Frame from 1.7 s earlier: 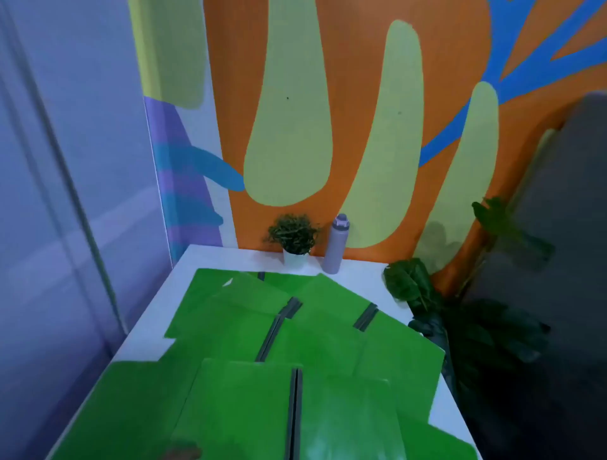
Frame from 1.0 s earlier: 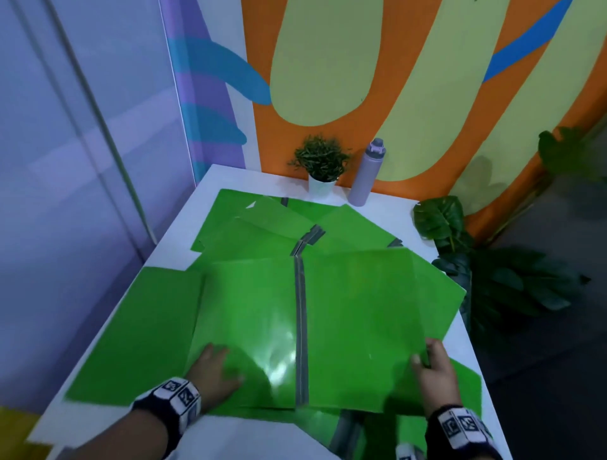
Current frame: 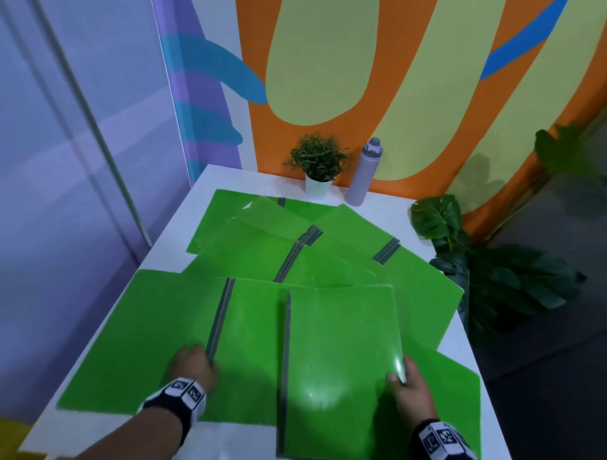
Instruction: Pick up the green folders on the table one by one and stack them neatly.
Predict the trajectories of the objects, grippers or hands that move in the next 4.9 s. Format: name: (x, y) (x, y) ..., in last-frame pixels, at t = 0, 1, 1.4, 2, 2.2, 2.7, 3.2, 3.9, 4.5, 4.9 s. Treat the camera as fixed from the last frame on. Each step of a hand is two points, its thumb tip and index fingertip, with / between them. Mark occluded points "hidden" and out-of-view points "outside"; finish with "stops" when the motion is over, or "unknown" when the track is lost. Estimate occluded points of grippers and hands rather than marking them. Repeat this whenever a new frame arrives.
green folder with grey spine: (341, 372) (339, 384) (335, 373) (375, 300) (363, 297) (330, 315) (276, 281) (256, 285) (243, 247) (228, 254)
green folder with grey spine: (214, 343) (205, 334) (211, 310) (249, 243) (262, 273) (317, 400) (295, 357) (278, 361) hidden hidden
green folder with grey spine: (446, 394) (446, 394) (446, 394) (446, 394) (446, 394) (446, 394) (362, 385) (361, 362) (402, 233) (337, 275)
left hand: (219, 366)/(206, 362) (180, 401)/(164, 383) (179, 368)/(164, 347) (180, 243)/(183, 237) (215, 268)/(220, 252) (286, 310)/(277, 302) (241, 285)/(229, 277) (224, 290)/(214, 285) (214, 265)/(210, 262) (229, 263)/(242, 266)
right hand: (388, 378)/(400, 354) (383, 391)/(390, 370) (382, 380)/(388, 360) (415, 335)/(419, 329) (399, 330)/(396, 328) (381, 329)/(404, 293) (433, 438)/(461, 421) (441, 382)/(448, 372) (451, 251)/(458, 230) (403, 263)/(407, 252)

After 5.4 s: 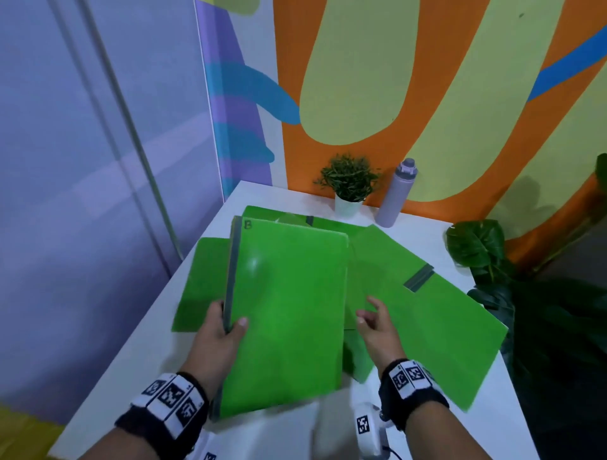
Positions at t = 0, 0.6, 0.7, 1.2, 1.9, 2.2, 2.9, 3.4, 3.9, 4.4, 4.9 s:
green folder with grey spine: (285, 313) (226, 313) (234, 317) (333, 366) (361, 369) (361, 368) (355, 376) (356, 366) (344, 318) (296, 331) (228, 301)
green folder with grey spine: (204, 285) (302, 287) (312, 300) (239, 339) (231, 364) (224, 352) (216, 356) (219, 343) (268, 271) hidden hidden
green folder with grey spine: (305, 276) (305, 276) (305, 276) (305, 276) (305, 276) (305, 276) (305, 276) (305, 276) (305, 276) (305, 276) (314, 300)
left hand: (247, 314)/(237, 301) (189, 310)/(179, 296) (198, 312)/(190, 297) (285, 343)/(281, 342) (232, 395)/(218, 387) (218, 397)/(213, 375) (198, 392)/(192, 371) (193, 370)/(191, 363) (221, 302)/(229, 303) (238, 344)/(235, 333) (178, 325)/(171, 313)
right hand: (358, 320)/(364, 299) (321, 343)/(320, 324) (327, 354)/(327, 344) (385, 368)/(391, 358) (418, 376)/(424, 363) (416, 374)/(422, 360) (410, 376)/(416, 364) (414, 372)/(420, 358) (391, 338)/(388, 338) (362, 342)/(371, 326) (381, 371)/(390, 362)

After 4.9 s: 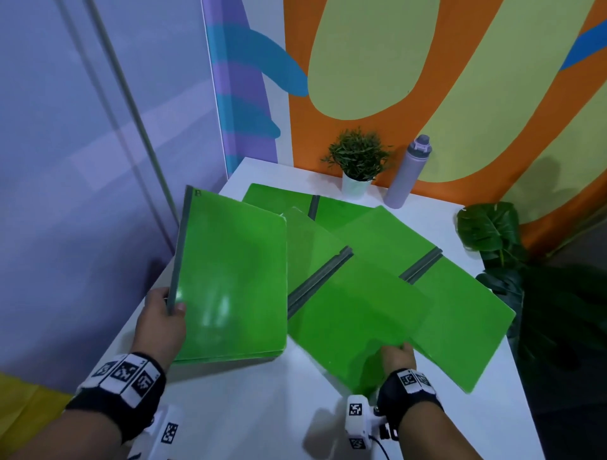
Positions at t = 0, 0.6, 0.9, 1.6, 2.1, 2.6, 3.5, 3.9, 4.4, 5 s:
green folder with grey spine: (232, 280) (223, 236) (246, 250) hidden hidden hidden hidden hidden hidden hidden
green folder with grey spine: (321, 282) (341, 233) (325, 262) (278, 291) (292, 298) (364, 360) (385, 389) (389, 378) (381, 385) (364, 312)
green folder with grey spine: (413, 273) (413, 273) (413, 273) (407, 278) (381, 317) (291, 304) (290, 336) (267, 335) (264, 325) (303, 275)
green folder with grey spine: (313, 209) (313, 209) (313, 209) (313, 209) (241, 224) (283, 272) stops
left hand: (181, 303)/(174, 291) (189, 268)/(185, 256) (227, 283)/(231, 269) (228, 298)/(225, 282) (239, 306)/(240, 294) (302, 343)/(301, 330) (245, 361)/(230, 342) (206, 322)/(203, 304) (244, 343)/(245, 338) (263, 319)/(275, 310)
right hand: (386, 354)/(395, 344) (403, 261)/(418, 245) (376, 294)/(382, 275) (371, 317)/(376, 297) (375, 390)/(367, 376) (418, 359)/(437, 357) (439, 382)/(455, 376) (446, 381)/(461, 375) (436, 382)/(453, 376) (467, 380)/(487, 370)

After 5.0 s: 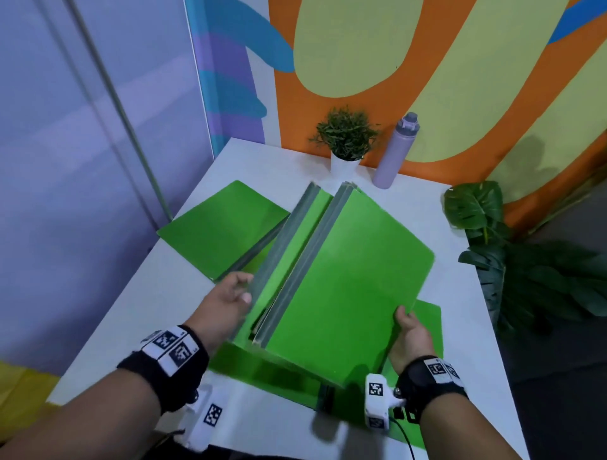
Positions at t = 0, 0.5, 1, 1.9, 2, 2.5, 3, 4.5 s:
green folder with grey spine: (349, 285) (277, 303) (261, 308) (259, 241) (259, 240) (238, 237) hidden hidden
green folder with grey spine: (327, 394) (327, 394) (341, 342) hidden hidden (324, 253) (341, 295) (373, 320)
green folder with grey spine: (249, 248) (249, 248) (249, 248) (249, 248) (249, 248) (249, 248) (249, 248) (256, 261)
left hand: (249, 295)/(262, 286) (229, 312)/(223, 302) (214, 317)/(204, 307) (222, 264)/(210, 255) (223, 261)/(208, 252) (241, 267)/(241, 255) (283, 276)/(281, 270) (234, 277)/(227, 283)
right hand: (447, 348)/(466, 338) (357, 317)/(365, 304) (416, 393)/(438, 386) (511, 199)/(492, 151) (489, 199)/(457, 152) (386, 264)/(385, 253) (389, 308)/(398, 307) (422, 340)/(435, 336)

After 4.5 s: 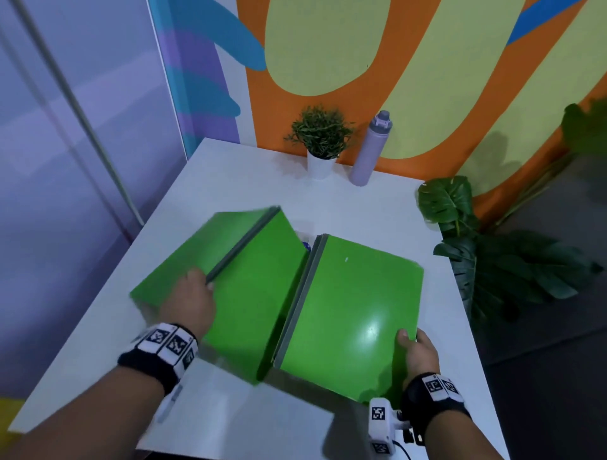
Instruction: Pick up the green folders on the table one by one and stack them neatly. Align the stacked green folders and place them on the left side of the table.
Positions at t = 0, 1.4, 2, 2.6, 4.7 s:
green folder with grey spine: (353, 318) (298, 282) (301, 284) (299, 281) (233, 205)
left hand: (211, 283)/(203, 290) (247, 277)/(245, 246) (262, 261)/(249, 232) (257, 278)/(248, 257) (228, 229)/(226, 238)
right hand: (401, 333)/(413, 329) (351, 296)/(359, 265) (363, 263)/(375, 237) (355, 296)/(354, 291) (328, 312)/(325, 314)

